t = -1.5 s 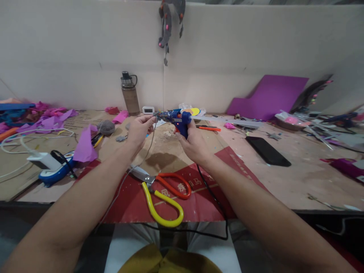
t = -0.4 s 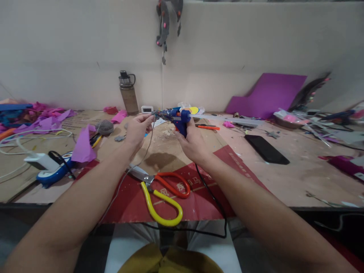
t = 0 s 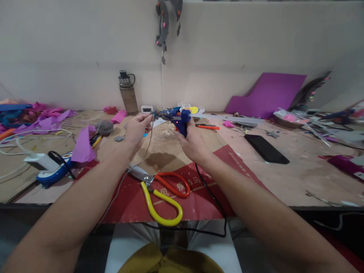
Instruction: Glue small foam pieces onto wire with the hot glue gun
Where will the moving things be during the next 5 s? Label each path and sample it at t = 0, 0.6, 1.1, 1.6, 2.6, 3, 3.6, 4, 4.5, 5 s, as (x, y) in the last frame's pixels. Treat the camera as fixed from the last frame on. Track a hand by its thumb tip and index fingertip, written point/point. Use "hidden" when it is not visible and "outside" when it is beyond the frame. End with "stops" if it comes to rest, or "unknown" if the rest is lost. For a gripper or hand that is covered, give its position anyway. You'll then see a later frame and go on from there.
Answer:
blue hot glue gun: (180, 118) (191, 138) stops
small grey foam star on a thin wire: (155, 115) (156, 115) (157, 116) (160, 116) (160, 117) (160, 119) (162, 120) (162, 123) (161, 127) (158, 123)
left hand: (154, 115)/(154, 118) (154, 117)/(154, 116) (153, 116)/(154, 116) (159, 117)/(159, 118) (159, 119)/(159, 120) (159, 119)/(160, 122) (162, 120)/(160, 122) (161, 122)/(162, 122) (161, 129)/(161, 128) (157, 124)/(156, 125)
right hand: (177, 131)/(177, 116) (190, 132)/(196, 134) (155, 118)/(164, 115) (165, 116)/(165, 119) (164, 114)/(165, 121) (163, 115)/(165, 122) (165, 114)/(164, 118) (165, 118)/(165, 123) (162, 122)/(163, 126) (164, 123)/(163, 122)

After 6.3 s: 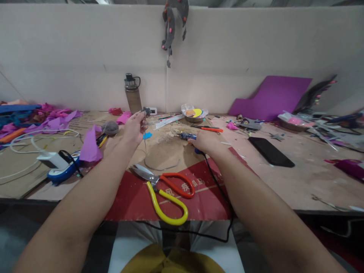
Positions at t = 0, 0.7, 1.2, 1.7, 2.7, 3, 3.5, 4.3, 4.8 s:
blue hot glue gun: (192, 138) (190, 114) (181, 118) (178, 119) (177, 119) (178, 120) (177, 120) (183, 119) (195, 130)
small grey foam star on a thin wire: (147, 111) (151, 114) (156, 118) (158, 118) (157, 118) (157, 119) (158, 119) (156, 118) (159, 120)
left hand: (146, 113)/(143, 114) (150, 116)/(147, 118) (154, 119)/(153, 120) (157, 120)/(155, 120) (156, 119)/(153, 121) (158, 120)/(155, 120) (157, 121)/(155, 121) (153, 121)/(152, 121) (158, 121)/(156, 122)
right hand: (189, 138)/(192, 139) (185, 127)/(188, 121) (178, 130)/(179, 119) (178, 132)/(179, 120) (178, 132)/(177, 123) (177, 132)/(177, 123) (177, 132)/(176, 123) (178, 131)/(179, 118) (193, 137)/(193, 139)

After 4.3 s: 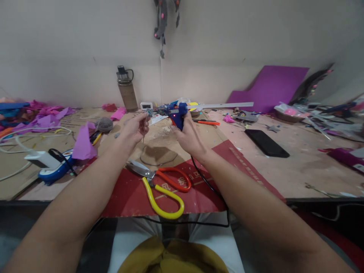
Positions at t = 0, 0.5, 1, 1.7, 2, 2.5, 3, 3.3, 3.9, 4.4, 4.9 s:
blue hot glue gun: (178, 112) (191, 124) (198, 130) stops
small grey foam star on a thin wire: (150, 113) (153, 114) (162, 116) (166, 117) (166, 117) (166, 120) (171, 122) (169, 125) (164, 129) (167, 127) (170, 124)
left hand: (147, 116)/(146, 116) (152, 116)/(150, 117) (159, 118)/(159, 116) (168, 119)/(165, 119) (167, 119)/(165, 121) (168, 122)/(166, 122) (172, 125)/(170, 126) (169, 123)/(168, 127) (168, 129)/(165, 133) (166, 127)/(166, 128) (155, 123)/(159, 122)
right hand: (173, 125)/(174, 112) (189, 131)/(189, 133) unknown

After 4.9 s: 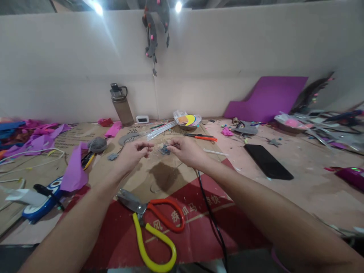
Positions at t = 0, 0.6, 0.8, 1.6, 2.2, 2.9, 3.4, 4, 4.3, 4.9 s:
small grey foam star on a thin wire: (165, 150) (170, 156) (171, 156) (169, 162) (166, 160) (137, 137) (159, 146) (167, 153) (151, 142) (137, 134)
left hand: (149, 149)/(154, 146) (158, 153)/(159, 151) (156, 152)/(156, 155) (168, 167)/(168, 167) (164, 161)/(163, 163) (139, 139)/(136, 140) (158, 148)/(157, 148) (167, 154)/(164, 157) (152, 145)/(149, 148) (139, 138)/(135, 139)
right hand: (168, 148)/(171, 154) (173, 153)/(175, 159) (174, 154)/(176, 159) (170, 160)/(171, 164) (169, 155)/(170, 156) (166, 162)/(168, 166) (167, 153)/(166, 150) (171, 151)/(171, 157) (160, 169)/(161, 176) (187, 156)/(192, 157)

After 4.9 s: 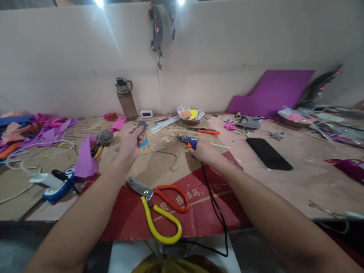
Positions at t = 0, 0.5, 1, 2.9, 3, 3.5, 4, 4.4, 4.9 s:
blue hot glue gun: (192, 143) (191, 127) hidden (187, 129) (190, 129) (200, 147) stops
small grey foam star on a thin wire: (143, 125) (149, 127) (152, 130) (152, 130) (152, 130) (157, 130) (158, 131) (163, 136) (163, 137)
left hand: (145, 128)/(141, 130) (151, 131)/(151, 133) (156, 133)/(155, 137) (154, 134)/(153, 137) (154, 134)/(153, 136) (157, 134)/(157, 136) (158, 135)/(156, 136) (165, 140)/(163, 138) (166, 140)/(163, 138)
right hand: (190, 147)/(195, 148) (192, 138)/(191, 136) unknown

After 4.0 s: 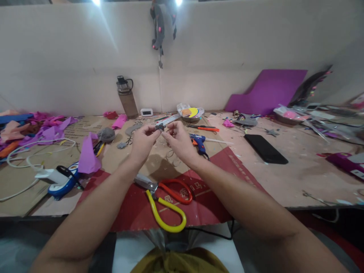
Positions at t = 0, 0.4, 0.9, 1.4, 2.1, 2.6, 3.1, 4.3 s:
small grey foam star on a thin wire: (160, 127) (165, 131) stops
left hand: (161, 131)/(159, 132) (168, 135)/(165, 134) (169, 136)/(165, 134) (170, 137)/(166, 134) (169, 135)/(167, 134) (170, 134)/(167, 134) (167, 132)/(163, 133) (170, 135)/(168, 134)
right hand: (162, 132)/(168, 128) (170, 131)/(171, 132) (172, 132)/(172, 133) stops

